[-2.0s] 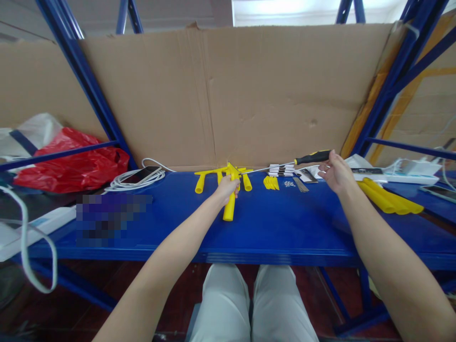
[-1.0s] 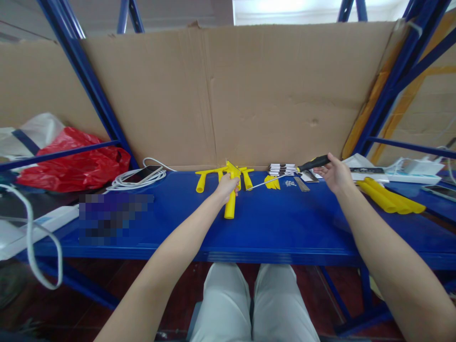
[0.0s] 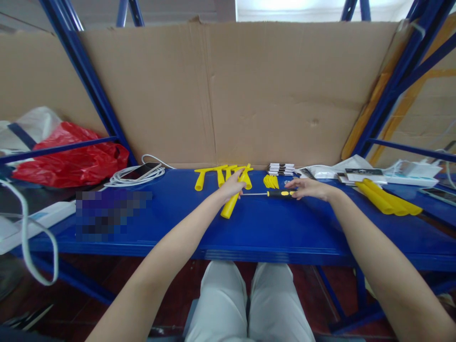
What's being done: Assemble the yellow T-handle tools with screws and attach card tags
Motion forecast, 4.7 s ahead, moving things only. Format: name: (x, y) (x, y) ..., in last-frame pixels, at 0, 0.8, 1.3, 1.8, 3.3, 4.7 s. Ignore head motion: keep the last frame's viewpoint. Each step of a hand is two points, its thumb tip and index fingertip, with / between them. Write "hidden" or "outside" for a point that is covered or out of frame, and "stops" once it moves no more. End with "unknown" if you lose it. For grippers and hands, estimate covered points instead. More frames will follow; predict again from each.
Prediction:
yellow T-handle tool: (236, 193) (252, 179) (258, 185) (258, 186) (258, 186) (259, 180)
left hand: (244, 186)/(245, 169) (247, 187)/(259, 177) (254, 191)/(265, 182) (254, 192)/(265, 183) (254, 192)/(263, 181) (253, 189)/(262, 179)
right hand: (290, 197)/(284, 189) (291, 183)/(289, 184) (288, 185)/(285, 187) (289, 188)/(289, 190) (289, 189)/(288, 191) (264, 182)/(266, 179)

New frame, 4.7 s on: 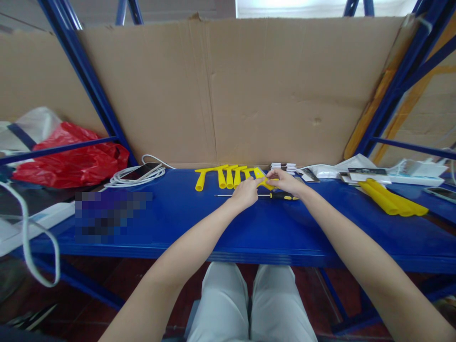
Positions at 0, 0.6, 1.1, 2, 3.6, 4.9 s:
yellow T-handle tool: (260, 180) (259, 179) (258, 176) (261, 177) (253, 194) (254, 193)
left hand: (255, 189)/(264, 179) (254, 187)/(262, 176) (254, 186)/(261, 174) (254, 189)/(264, 172) (261, 188)/(257, 171) (266, 189)/(265, 170)
right hand: (265, 182)/(267, 179) (265, 180)/(266, 180) (264, 177)/(267, 174) (270, 173)/(269, 169) (297, 183)/(297, 185) (267, 171)/(273, 169)

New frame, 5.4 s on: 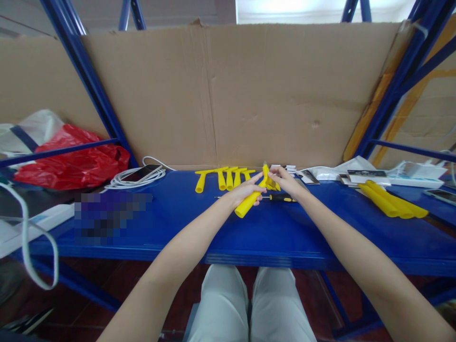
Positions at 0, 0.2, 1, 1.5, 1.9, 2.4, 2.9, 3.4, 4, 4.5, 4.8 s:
black and yellow screwdriver: (273, 198) (273, 198) (273, 198) (273, 198) (274, 196) (302, 171) (324, 170) (329, 166) stops
right hand: (267, 173)/(269, 172) (266, 172)/(268, 172) (275, 177)/(276, 177) (288, 202)/(285, 194) (293, 200)/(290, 194) (324, 152)/(325, 160) (356, 155)/(355, 157) (365, 159)/(361, 158) stops

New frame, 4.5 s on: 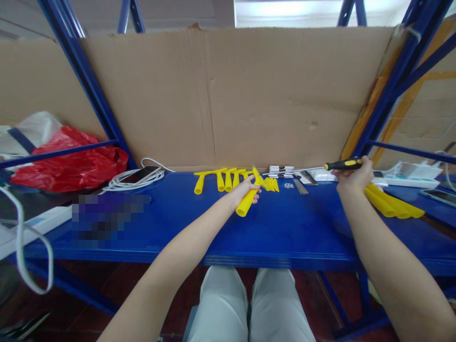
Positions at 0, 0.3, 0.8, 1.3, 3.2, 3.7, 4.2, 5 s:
yellow T-handle tool: (251, 195) (251, 195) (251, 195) (252, 195) (245, 194) (243, 194) (242, 193) (242, 190)
black and yellow screwdriver: (326, 166) (327, 166) (327, 166) (329, 168) (314, 164) (310, 162) stops
left hand: (259, 188)/(257, 174) (258, 188)/(257, 174) (259, 188)/(257, 174) (260, 188)/(260, 174) (252, 187)/(248, 172) (251, 187)/(245, 172) (251, 185)/(244, 172) (249, 184)/(244, 168)
right hand: (363, 160)/(356, 161) (364, 160)/(356, 161) (363, 160)/(356, 160) (364, 161)/(356, 161) (353, 148)/(350, 159) (347, 153)/(347, 161) (345, 152)/(343, 159) (345, 147)/(345, 161)

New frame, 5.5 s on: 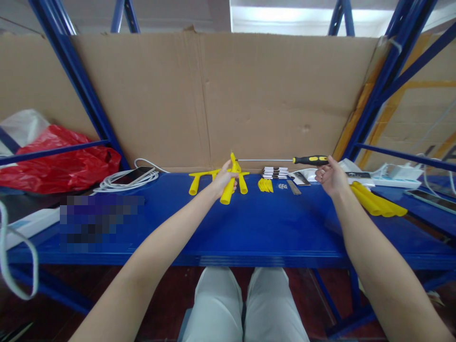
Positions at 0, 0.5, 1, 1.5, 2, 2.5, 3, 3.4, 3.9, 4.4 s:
yellow T-handle tool: (231, 183) (227, 191) (228, 193) stops
left hand: (238, 175)/(232, 159) (234, 183)/(228, 165) (237, 183)/(229, 167) (237, 184)/(230, 168) (236, 186)/(231, 169) stops

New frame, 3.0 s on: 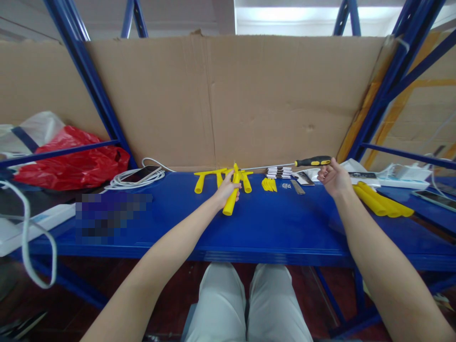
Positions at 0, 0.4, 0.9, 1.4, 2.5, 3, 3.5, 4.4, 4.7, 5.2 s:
black and yellow screwdriver: (298, 163) (298, 165) (296, 164) (297, 166) (303, 169) (293, 178) (279, 192) (278, 197) stops
right hand: (330, 152)/(328, 164) (327, 153)/(330, 167) (326, 153)/(327, 164) (329, 152)/(329, 167) (330, 156)/(328, 166) (315, 164)/(315, 169) (299, 185)/(299, 190) (304, 185)/(307, 185) (302, 180)/(303, 180) unknown

